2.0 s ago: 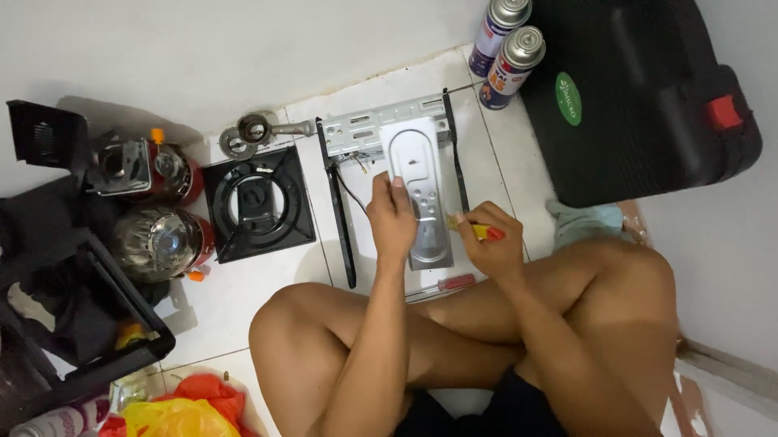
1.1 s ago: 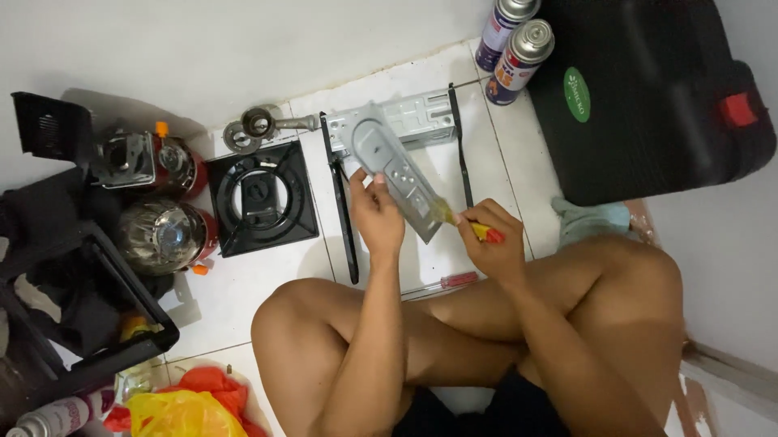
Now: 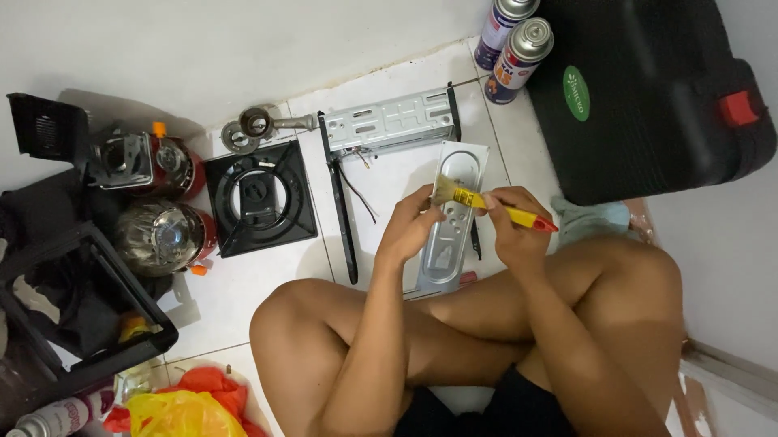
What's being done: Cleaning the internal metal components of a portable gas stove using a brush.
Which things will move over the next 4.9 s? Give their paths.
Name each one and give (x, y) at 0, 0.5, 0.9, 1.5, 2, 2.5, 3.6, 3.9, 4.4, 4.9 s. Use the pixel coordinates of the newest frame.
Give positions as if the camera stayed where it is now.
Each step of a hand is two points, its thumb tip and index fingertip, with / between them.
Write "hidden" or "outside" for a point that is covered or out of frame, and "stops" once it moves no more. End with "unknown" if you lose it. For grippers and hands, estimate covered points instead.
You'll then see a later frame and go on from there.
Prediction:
silver embossed metal plate: (452, 217) (448, 215) (398, 167) (422, 175) (445, 198) (455, 214) (408, 161) (460, 194) (454, 213) (422, 183)
yellow paintbrush with red tip: (491, 205) (503, 191) (466, 216) (459, 229) (482, 212) (513, 185) (469, 224) (471, 226) (503, 189) (482, 205)
left hand: (441, 214)/(446, 189) (435, 213)/(434, 185) (390, 187)/(374, 156) (408, 190)/(407, 167) (424, 181)/(429, 176) (435, 221)/(443, 190) (400, 186)/(389, 157) (422, 193)/(437, 178) (437, 212)/(443, 194) (406, 189)/(406, 169)
right hand: (489, 198)/(485, 199) (498, 186)/(497, 188) (457, 211)/(454, 214) (446, 224)/(444, 228) (472, 206)/(471, 209) (511, 178)/(507, 181) (459, 220)/(457, 225) (461, 219)/(458, 225) (495, 181)/(492, 184) (471, 200)/(472, 202)

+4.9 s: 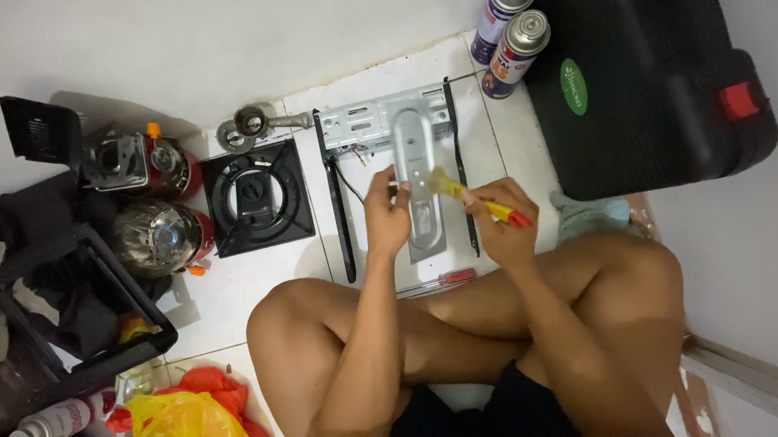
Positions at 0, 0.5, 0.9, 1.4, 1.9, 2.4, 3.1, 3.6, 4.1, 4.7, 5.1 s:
silver embossed metal plate: (418, 180) (370, 156) (406, 165) (445, 199) (437, 187) (369, 152) (439, 184) (441, 195) (375, 161) (412, 175) (440, 205)
yellow paintbrush with red tip: (479, 202) (461, 221) (464, 221) (493, 190) (501, 185) (469, 219) (474, 201) (508, 176) (448, 227) (455, 220) (490, 192)
left hand: (403, 187)/(402, 166) (368, 178)/(357, 157) (393, 176)/(391, 158) (432, 199)/(436, 180) (421, 195)/(422, 171) (368, 178)/(353, 157) (390, 174)/(415, 168) (432, 191)/(422, 177) (360, 175)/(351, 162) (370, 169)/(393, 158) (444, 193)/(443, 187)
right hand: (468, 197)/(469, 198) (447, 220)/(448, 223) (452, 218)/(448, 221) (480, 183)/(478, 184) (491, 178)/(490, 184) (455, 214)/(455, 219) (467, 191)/(465, 195) (500, 173)/(501, 171) (437, 224)/(437, 226) (447, 214)/(444, 221) (484, 183)/(479, 187)

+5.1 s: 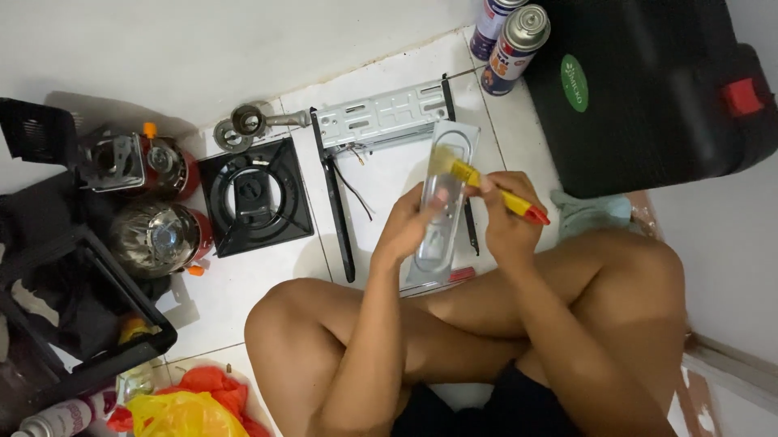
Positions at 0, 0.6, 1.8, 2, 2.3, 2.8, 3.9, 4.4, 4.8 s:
silver embossed metal plate: (442, 203) (391, 188) (439, 224) (443, 229) (424, 208) (355, 182) (434, 211) (438, 219) (439, 227)
yellow paintbrush with red tip: (492, 189) (480, 227) (520, 179) (505, 188) (472, 213) (449, 246) (506, 199) (507, 189) (497, 192)
left hand: (446, 191)/(445, 185) (370, 168)/(392, 158) (440, 194)/(462, 228) (423, 184)/(458, 196) (383, 179)/(442, 191) (307, 181)/(353, 155) (422, 175)/(446, 206) (438, 179)/(446, 206) (446, 175)/(440, 205)
right hand: (487, 181)/(481, 185) (473, 214)/(470, 232) (519, 169)/(515, 171) (498, 177)/(494, 183) (462, 201)/(458, 210) (438, 244)/(436, 248) (496, 186)/(496, 190) (498, 182)/(499, 178) (486, 190)/(502, 185)

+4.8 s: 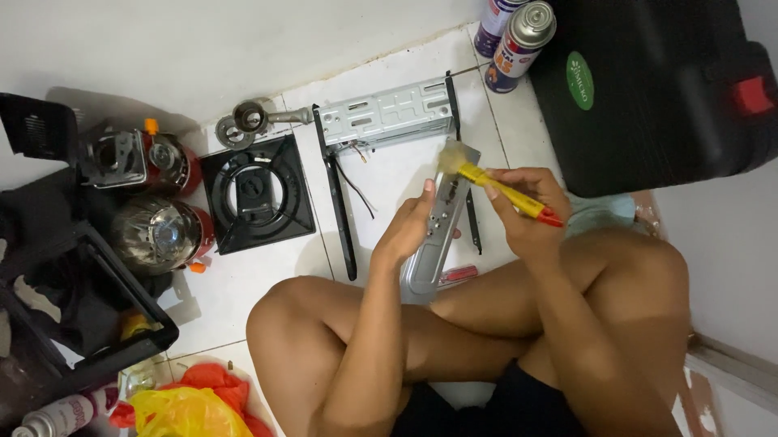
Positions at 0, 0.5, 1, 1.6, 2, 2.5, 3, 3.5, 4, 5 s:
silver embossed metal plate: (440, 223) (413, 204) (359, 174) (387, 184) (412, 197) (437, 202) (426, 203) (434, 213) (441, 219) (439, 223)
yellow paintbrush with red tip: (500, 188) (455, 228) (446, 250) (463, 222) (478, 203) (494, 187) (494, 187) (512, 176) (523, 170) (545, 163)
left hand: (447, 170)/(442, 201) (393, 153)/(395, 167) (318, 168)/(350, 164) (353, 157)/(368, 165) (388, 167)/(415, 192) (410, 174)/(429, 196) (417, 167)/(438, 183) (430, 173)/(443, 203) (450, 178)/(445, 209) (454, 179)/(447, 206)
right hand: (488, 186)/(504, 181) (446, 237)/(450, 231) (445, 263)/(443, 254) (456, 232)/(458, 223) (467, 209)/(474, 205) (482, 188)/(495, 187) (484, 187)/(497, 188) (502, 173)/(520, 171) (509, 164)/(525, 166) (547, 150)/(556, 157)

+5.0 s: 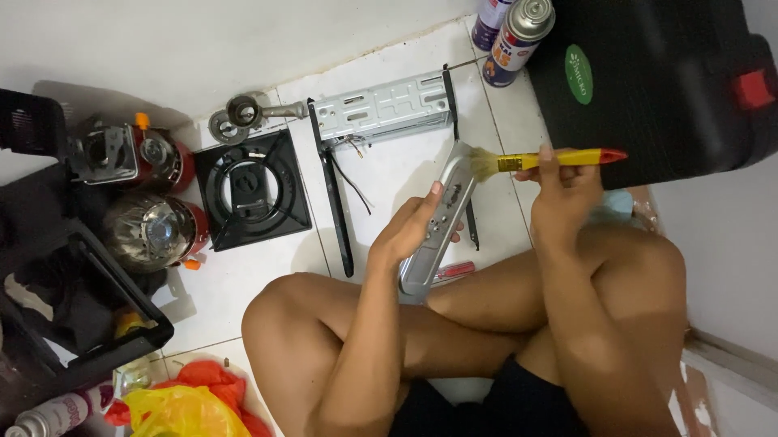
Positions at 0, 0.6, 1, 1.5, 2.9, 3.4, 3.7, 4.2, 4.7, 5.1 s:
silver embossed metal plate: (440, 221) (443, 226) (430, 211) (403, 188) (426, 204) (427, 205) (431, 202) (434, 207) (433, 204) (429, 211)
yellow paintbrush with red tip: (547, 160) (530, 168) (485, 191) (463, 224) (495, 209) (514, 208) (538, 198) (542, 195) (540, 193) (518, 190)
left hand: (455, 176)/(448, 204) (455, 178)/(449, 209) (400, 170)/(450, 198) (347, 167)/(419, 169) (407, 166)/(403, 163) (417, 170)/(428, 174) (420, 177)/(429, 179) (431, 190)/(432, 185) (428, 185)/(429, 180) (412, 182)/(410, 165)
right hand: (549, 147)/(557, 154) (516, 160)/(526, 161) (472, 192)/(482, 189) (449, 230)/(454, 223) (484, 206)/(484, 200) (513, 202)/(511, 200) (543, 193)/(538, 188) (550, 190)/(546, 185) (553, 182)/(548, 176) (491, 189)/(480, 194)

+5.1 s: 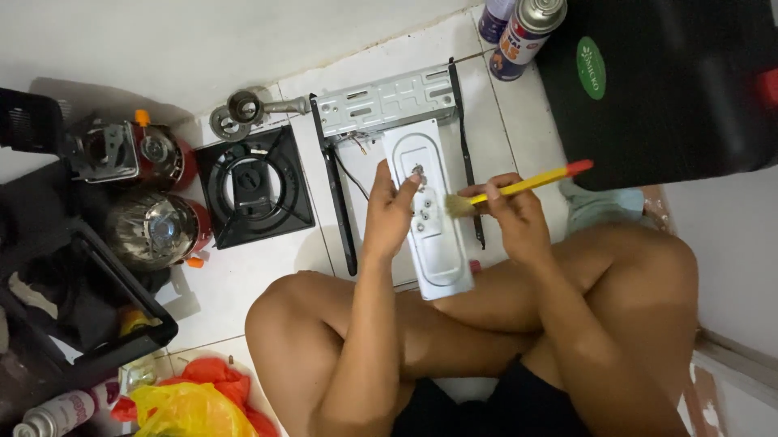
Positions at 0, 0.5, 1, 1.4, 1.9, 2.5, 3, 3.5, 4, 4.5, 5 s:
silver embossed metal plate: (429, 209) (432, 193) (428, 196) (424, 200) (423, 200) (418, 194) (420, 193) (420, 192) (418, 189) (417, 185) (415, 178)
yellow paintbrush with red tip: (519, 187) (465, 192) (468, 177) (452, 193) (454, 183) (455, 183) (472, 174) (475, 174) (448, 187) (451, 187) (479, 173)
right hand: (491, 186)/(480, 191) (459, 210)/(459, 207) (476, 219)/(470, 178) (468, 221)/(460, 188) (463, 213)/(463, 175) (465, 217)/(462, 186) (464, 213)/(461, 202) (460, 213)/(459, 199) (451, 226)/(456, 222) (455, 222)/(459, 225) (469, 207)/(463, 211)

